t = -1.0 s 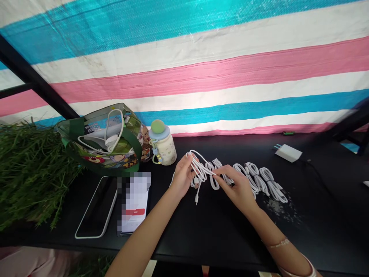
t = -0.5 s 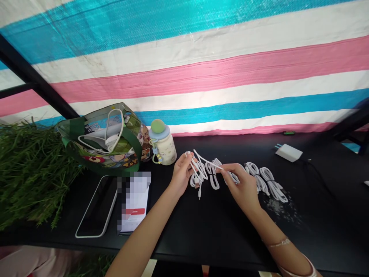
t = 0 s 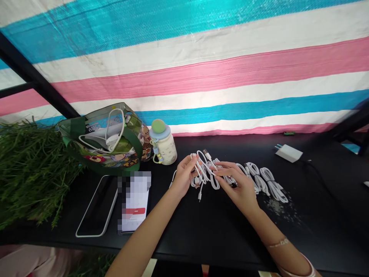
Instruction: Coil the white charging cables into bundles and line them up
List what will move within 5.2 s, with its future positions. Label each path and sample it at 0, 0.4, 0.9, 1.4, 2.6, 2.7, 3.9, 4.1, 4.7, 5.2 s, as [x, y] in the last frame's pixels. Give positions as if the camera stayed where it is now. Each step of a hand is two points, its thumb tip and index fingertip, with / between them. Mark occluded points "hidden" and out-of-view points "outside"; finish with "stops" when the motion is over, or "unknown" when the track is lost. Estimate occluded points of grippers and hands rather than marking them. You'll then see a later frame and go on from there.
left hand: [200, 156]/[198, 159] [199, 153]/[196, 162] [200, 154]/[197, 160] [200, 152]/[196, 160] [201, 153]/[197, 159] [201, 153]/[197, 158] [195, 154]/[197, 155] [196, 153]/[199, 156] [197, 153]/[203, 153] [199, 153]/[205, 156]
right hand: [215, 174]/[212, 177] [213, 177]/[210, 181] [210, 174]/[207, 177] [211, 175]/[210, 179] [214, 174]/[213, 180] [215, 174]/[215, 180] [207, 177]/[205, 178] [208, 177]/[204, 180] [207, 179]/[204, 181] [206, 180]/[206, 185]

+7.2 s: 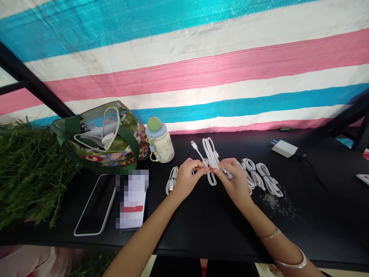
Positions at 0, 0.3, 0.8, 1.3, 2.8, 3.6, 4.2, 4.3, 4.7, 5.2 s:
white charging cable: [212, 158] [208, 158] [205, 159] [204, 159] [210, 167] [210, 169] [210, 170] stops
left hand: [207, 166]/[207, 175] [207, 167]/[206, 175] [208, 166]/[206, 170] [211, 165]/[215, 165] [203, 170]/[213, 157] [211, 172]/[212, 160] [214, 176]/[211, 164] [214, 178]/[213, 163] [215, 184]/[213, 163] [205, 180]/[212, 165]
right hand: [212, 166]/[210, 172] [211, 167]/[209, 172] [209, 168]/[207, 172] [206, 170]/[205, 176] [217, 172]/[214, 180] [224, 165]/[222, 177] [224, 167]/[223, 177] [224, 167]/[223, 177] [223, 166]/[222, 178] [219, 166]/[218, 177]

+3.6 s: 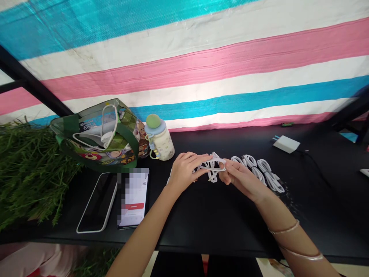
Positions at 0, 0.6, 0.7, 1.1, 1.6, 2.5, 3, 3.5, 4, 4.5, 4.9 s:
left hand: [211, 169]/[212, 157] [214, 173]/[211, 161] [214, 174]/[213, 160] [215, 180]/[214, 160] [205, 177]/[213, 162] [207, 176]/[216, 161] [209, 176]/[216, 159] [209, 175]/[212, 161] [211, 172]/[214, 162] [207, 168]/[213, 162] [209, 166]/[214, 161]

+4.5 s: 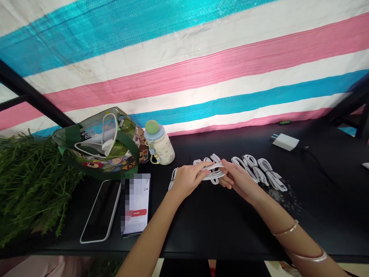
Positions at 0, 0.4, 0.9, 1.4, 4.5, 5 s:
white charging cable: [212, 171] [211, 170] [210, 169] [210, 166] [196, 157] [192, 155]
left hand: [207, 170]/[213, 164] [209, 169]/[214, 163] [208, 163]/[210, 163] [206, 159]/[208, 159] [190, 152]/[192, 155] [185, 150]/[188, 154]

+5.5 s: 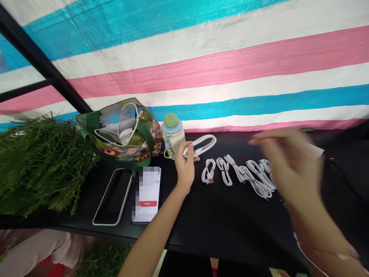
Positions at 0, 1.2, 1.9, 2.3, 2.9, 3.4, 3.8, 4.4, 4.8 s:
white charging cable: [199, 146] [204, 148] [210, 151] [221, 160] [218, 155] stops
left hand: [193, 141]/[194, 145] [198, 143]/[199, 146] [206, 146]/[205, 150] [218, 153]/[215, 159] [214, 148]/[211, 153] [213, 147]/[212, 153] [213, 148]/[212, 152] [213, 148]/[213, 150] [210, 151]/[213, 150]
right hand: [249, 145]/[239, 141] [199, 158]/[199, 162] [204, 150]/[202, 148] [215, 154]/[216, 152] [217, 158]/[215, 153] [223, 160]/[216, 157] [225, 160]/[216, 156] [215, 162]/[217, 159] [210, 161]/[215, 157]

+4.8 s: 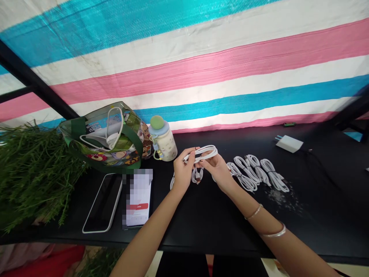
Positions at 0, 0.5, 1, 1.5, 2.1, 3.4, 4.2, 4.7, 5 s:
left hand: [196, 151]/[200, 150] [196, 155]/[201, 152] [198, 156]/[203, 153] [197, 156]/[205, 153] [197, 157]/[207, 155] [196, 155]/[203, 153] [197, 156]/[197, 157] [197, 152]/[198, 155] [201, 152]/[199, 155]
right hand: [195, 161]/[201, 157] [198, 156]/[198, 154] [204, 154]/[202, 164] [203, 155]/[201, 160] [205, 155]/[204, 165] [202, 155]/[202, 164] [203, 155]/[202, 166] [203, 156]/[202, 165] [202, 157]/[200, 162]

